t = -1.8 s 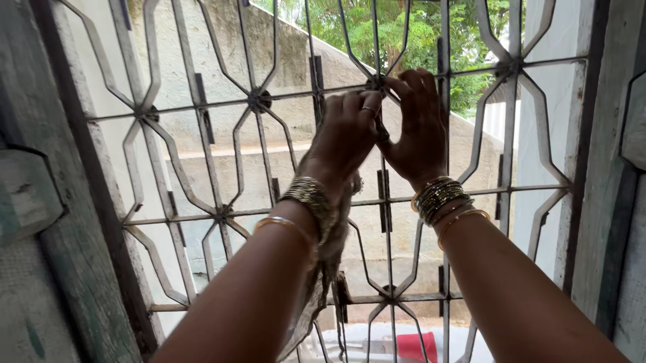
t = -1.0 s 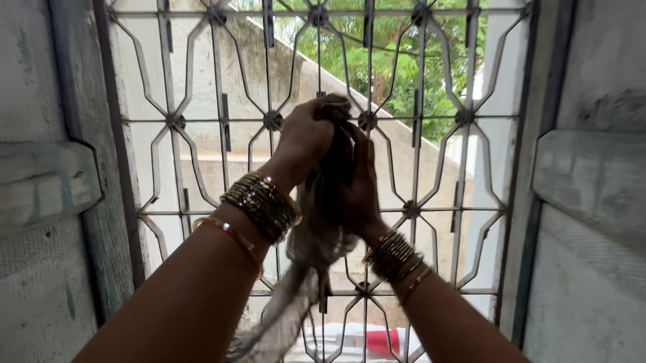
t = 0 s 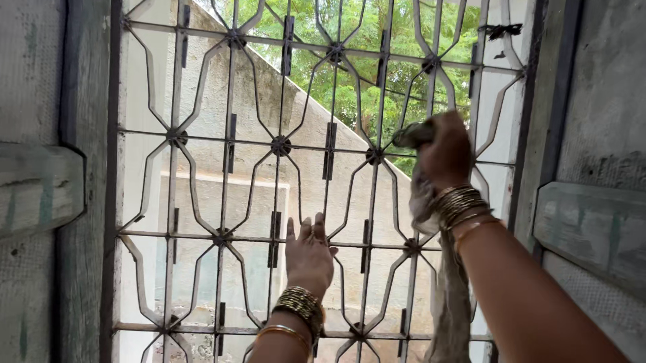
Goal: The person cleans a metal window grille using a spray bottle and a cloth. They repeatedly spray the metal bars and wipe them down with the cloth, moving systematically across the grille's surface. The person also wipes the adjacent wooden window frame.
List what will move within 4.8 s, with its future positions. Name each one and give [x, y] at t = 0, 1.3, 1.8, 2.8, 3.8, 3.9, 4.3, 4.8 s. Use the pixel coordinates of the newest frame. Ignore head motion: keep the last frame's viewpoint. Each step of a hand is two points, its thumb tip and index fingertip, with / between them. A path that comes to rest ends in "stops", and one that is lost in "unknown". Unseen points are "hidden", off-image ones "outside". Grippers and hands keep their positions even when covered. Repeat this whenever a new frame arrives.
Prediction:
grey-brown cleaning cloth: [444, 237] [460, 282] [488, 290] [481, 314] [458, 223] [445, 220] [451, 255] [415, 233]
left hand: [334, 244]/[322, 214] [335, 250]/[321, 221] [336, 252]/[324, 221] [335, 250]/[322, 218] [334, 254]/[317, 221] [333, 252]/[315, 219] [339, 243]/[322, 213] [327, 246]/[309, 216]
right hand: [428, 140]/[423, 133] [444, 163]/[451, 157] [492, 161]/[508, 135] [477, 163]/[492, 148] [446, 130]/[439, 100] [443, 137]/[431, 107] [464, 136]/[463, 125] [417, 136]/[413, 106]

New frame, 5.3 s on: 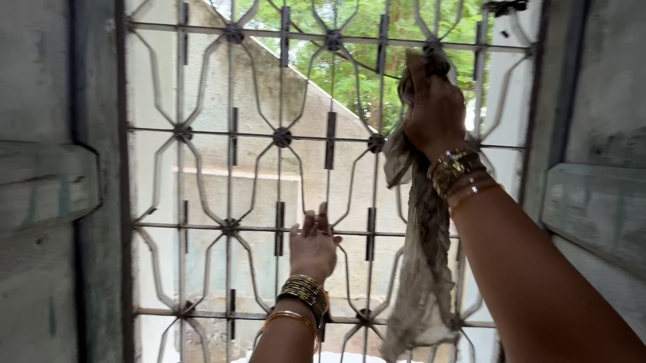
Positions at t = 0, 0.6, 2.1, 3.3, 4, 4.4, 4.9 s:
grey-brown cleaning cloth: [424, 217] [401, 240] [348, 212] [289, 190] [271, 186] [255, 197] [251, 185]
left hand: [338, 237]/[321, 205] [332, 190]/[307, 128] [320, 205]/[298, 131] [271, 222]/[241, 182] [261, 222]/[239, 186] [254, 233]/[239, 189] [259, 230]/[245, 193]
right hand: [415, 111]/[415, 74] [393, 139]/[389, 115] [321, 101]/[310, 73] [272, 88]/[261, 65] [248, 93]/[251, 74] [238, 111]/[237, 90] [210, 86]/[196, 52]

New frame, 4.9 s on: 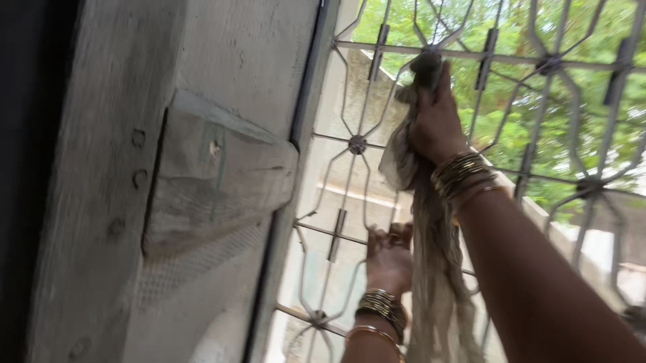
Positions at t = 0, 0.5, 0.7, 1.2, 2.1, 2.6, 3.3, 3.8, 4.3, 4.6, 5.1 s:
grey-brown cleaning cloth: [432, 217] [427, 220] [428, 198] [400, 236] [353, 229] [343, 61] [317, 224] [328, 239] [332, 258] [363, 236] [455, 227]
left hand: [417, 265]/[408, 221] [411, 262]/[405, 228] [417, 266]/[409, 225] [396, 246]/[396, 236] [349, 129]/[338, 115] [348, 85]/[351, 59] [359, 80]/[352, 82] [356, 128]/[353, 113] [355, 155]/[350, 148] [411, 131]/[414, 91] [453, 142]/[472, 111]
right hand: [422, 109]/[421, 75] [424, 143]/[430, 142] [416, 96]/[416, 86] [387, 161]/[369, 156] [488, 166]/[491, 154] [491, 151]/[490, 147] [501, 164]/[498, 152] [499, 160]/[500, 155] [490, 172]/[496, 139] [550, 199]/[566, 162] [553, 196]/[556, 185]

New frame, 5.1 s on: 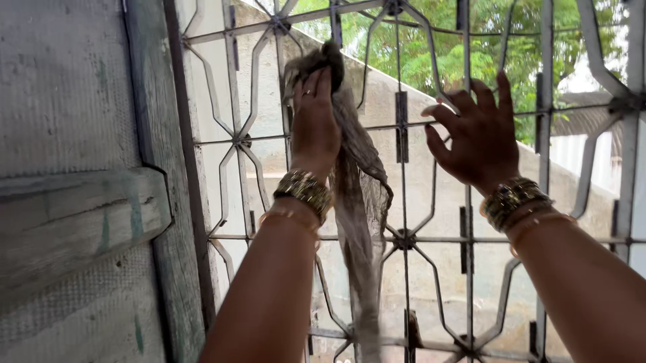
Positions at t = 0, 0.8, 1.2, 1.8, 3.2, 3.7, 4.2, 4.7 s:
grey-brown cleaning cloth: [355, 192] [392, 205] [392, 271] [402, 264] outside outside outside [404, 362]
left hand: [322, 108]/[326, 70] [399, 145]/[412, 98] [391, 198]/[400, 195] [408, 191]/[417, 179] [360, 302]/[349, 259] [320, 305]/[319, 305] [292, 310]/[301, 320] [285, 340]/[298, 325]
right hand: [428, 129]/[430, 116] [437, 132]/[442, 117] [439, 131]/[440, 118] [437, 131]/[440, 121] [384, 266]/[373, 249] [431, 235]/[430, 199] [403, 271]/[383, 255] [399, 275]/[375, 248]

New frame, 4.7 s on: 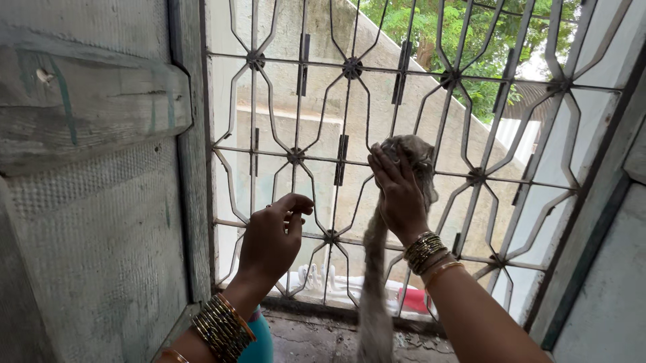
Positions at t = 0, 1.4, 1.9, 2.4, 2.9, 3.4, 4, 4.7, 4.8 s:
grey-brown cleaning cloth: [378, 242] [429, 164] [487, 162] [474, 151] [476, 136] [466, 150] [492, 85] [515, 78] [527, 73]
left hand: [300, 212]/[310, 203] [338, 139]/[351, 138] [378, 134]/[391, 135] [372, 154]/[383, 145] [350, 139]/[363, 124] [396, 145]/[391, 95] [438, 94]/[421, 36] [433, 101]/[421, 46] [432, 102]/[420, 48]
right hand: [382, 184]/[368, 160] [447, 104]/[435, 77] [480, 70]/[484, 42] [469, 66]/[470, 47] [475, 68]/[478, 45] [472, 74]/[479, 47] outside outside outside

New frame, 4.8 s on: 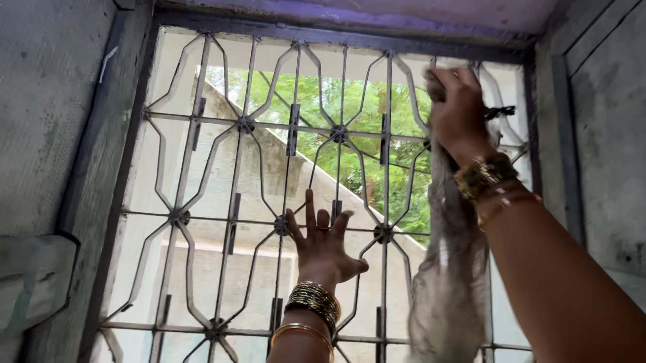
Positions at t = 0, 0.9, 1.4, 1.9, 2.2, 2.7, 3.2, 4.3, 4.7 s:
grey-brown cleaning cloth: [449, 237] [373, 264] [396, 265] [433, 267] [396, 264] [464, 277] [516, 302] [477, 285] [457, 314]
right hand: [432, 108]/[423, 90] [358, 147]/[340, 129] [360, 147]/[356, 129] [418, 129]/[425, 122] [385, 144]/[382, 136] [439, 145]/[443, 131] [488, 161]/[489, 144] [465, 166]/[469, 160] [450, 211]/[455, 196]

